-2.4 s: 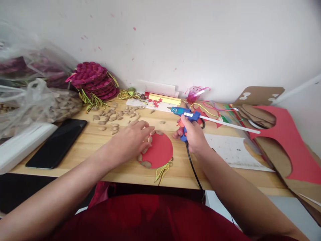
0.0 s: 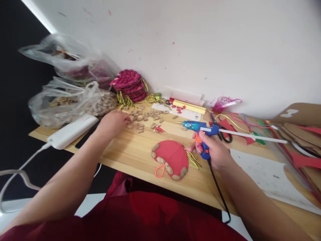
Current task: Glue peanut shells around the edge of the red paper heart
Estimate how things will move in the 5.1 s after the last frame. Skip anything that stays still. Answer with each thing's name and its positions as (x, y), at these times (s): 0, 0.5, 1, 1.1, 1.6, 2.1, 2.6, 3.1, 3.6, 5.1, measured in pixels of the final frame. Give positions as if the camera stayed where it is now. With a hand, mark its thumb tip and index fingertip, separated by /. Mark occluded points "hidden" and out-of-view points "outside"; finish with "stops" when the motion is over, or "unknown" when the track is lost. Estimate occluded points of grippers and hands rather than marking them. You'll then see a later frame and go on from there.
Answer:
blue hot glue gun: (203, 129) (203, 131) (203, 131) (208, 129) (218, 131) (215, 133) stops
peanut shell: hidden hidden (162, 140) (168, 134) (182, 118) stops
left hand: (128, 121)/(130, 122) (146, 137)/(145, 137) (163, 142)/(161, 141) (169, 136)/(166, 135) (183, 119)/(178, 121) stops
right hand: (200, 130)/(196, 139) (200, 132)/(194, 140) (200, 132)/(197, 141) (205, 130)/(200, 139) (213, 133)/(203, 138) (206, 134)/(200, 141) (205, 134)/(200, 143) stops

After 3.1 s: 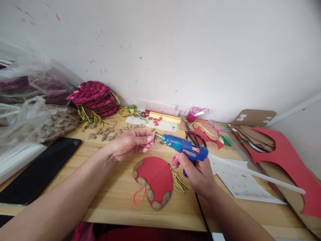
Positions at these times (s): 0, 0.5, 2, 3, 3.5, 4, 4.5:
left hand: (154, 139)/(153, 139) (155, 140)/(153, 139) (155, 139)/(153, 139) (153, 135)/(148, 136) stops
right hand: (179, 152)/(176, 162) (179, 151)/(176, 163) (180, 151)/(178, 161) (175, 158)/(174, 164) (174, 158)/(175, 165) unknown

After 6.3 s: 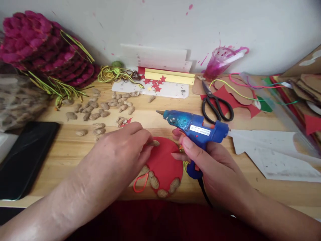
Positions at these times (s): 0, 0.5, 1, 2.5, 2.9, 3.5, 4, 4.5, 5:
peanut shell: (155, 143) (156, 140) (155, 140) (154, 140) (154, 140) (154, 139) (151, 138) stops
left hand: (146, 143)/(146, 147) (148, 140)/(147, 146) (148, 140)/(145, 147) (147, 137)/(149, 142) (147, 137)/(147, 142) (146, 137)/(147, 143) (135, 130)/(146, 127) (141, 158)/(153, 141) (151, 154)/(150, 149)
right hand: (183, 141)/(175, 133) (181, 140)/(172, 135) (181, 140)/(174, 130) (181, 142)/(175, 139) (180, 142)/(174, 137) (180, 139)/(173, 134) (180, 134)/(174, 135) (177, 137)/(174, 137) (173, 141)/(173, 134)

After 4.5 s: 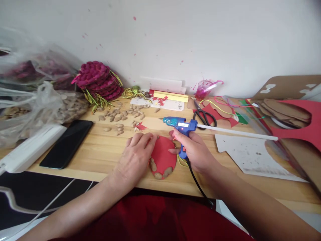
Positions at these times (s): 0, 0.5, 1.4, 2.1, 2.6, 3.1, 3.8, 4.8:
blue hot glue gun: (182, 126) (180, 126) (180, 126) (181, 125) (184, 122) (187, 121) (188, 118) (189, 118)
left hand: (146, 148)/(156, 137) (154, 148)/(153, 145) (156, 150)/(154, 148) (159, 150)/(155, 147) (90, 118)/(97, 117) (94, 116)/(94, 117) (163, 136)/(161, 138) (164, 136)/(163, 139)
right hand: (171, 130)/(170, 132) (168, 130)/(170, 131) (168, 130)/(171, 129) (169, 128)/(173, 127) (175, 126)/(175, 125) (176, 123)/(177, 124) (178, 121)/(177, 124) (179, 121)/(177, 123)

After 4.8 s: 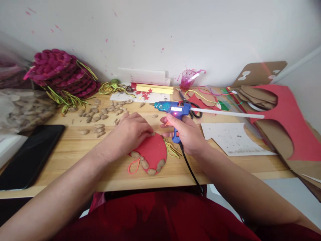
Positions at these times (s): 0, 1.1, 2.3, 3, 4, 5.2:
blue hot glue gun: (175, 110) (186, 105) (179, 116) (180, 114) (180, 114) (174, 121)
peanut shell: (152, 134) (142, 112) (138, 109) (138, 108) (137, 107) (135, 102)
left hand: (151, 131)/(151, 135) (142, 114)/(142, 113) (136, 108)/(138, 109) (136, 108)/(139, 109) (135, 107)/(137, 107) (131, 103)/(134, 102)
right hand: (165, 113)/(164, 116) (176, 108)/(170, 116) (168, 122)/(165, 132) (169, 122)/(166, 134) (169, 121)/(167, 135) (164, 128)/(163, 137)

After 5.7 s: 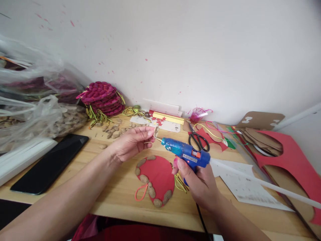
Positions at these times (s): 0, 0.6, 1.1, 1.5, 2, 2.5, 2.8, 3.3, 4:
blue hot glue gun: (188, 153) (188, 153) (187, 154) (187, 152) (190, 144) (184, 145) stops
peanut shell: (156, 132) (156, 132) (155, 131) (155, 131) (163, 147) (164, 158) stops
left hand: (154, 134)/(153, 131) (154, 133)/(153, 130) (154, 133)/(153, 130) (154, 134)/(153, 131) (161, 148)/(160, 145) (163, 157)/(163, 161) stops
right hand: (178, 159)/(175, 167) (178, 159)/(176, 169) (178, 159)/(176, 167) (177, 159)/(175, 166) (183, 143)/(178, 152) (179, 143)/(174, 154) (178, 144)/(174, 156) stops

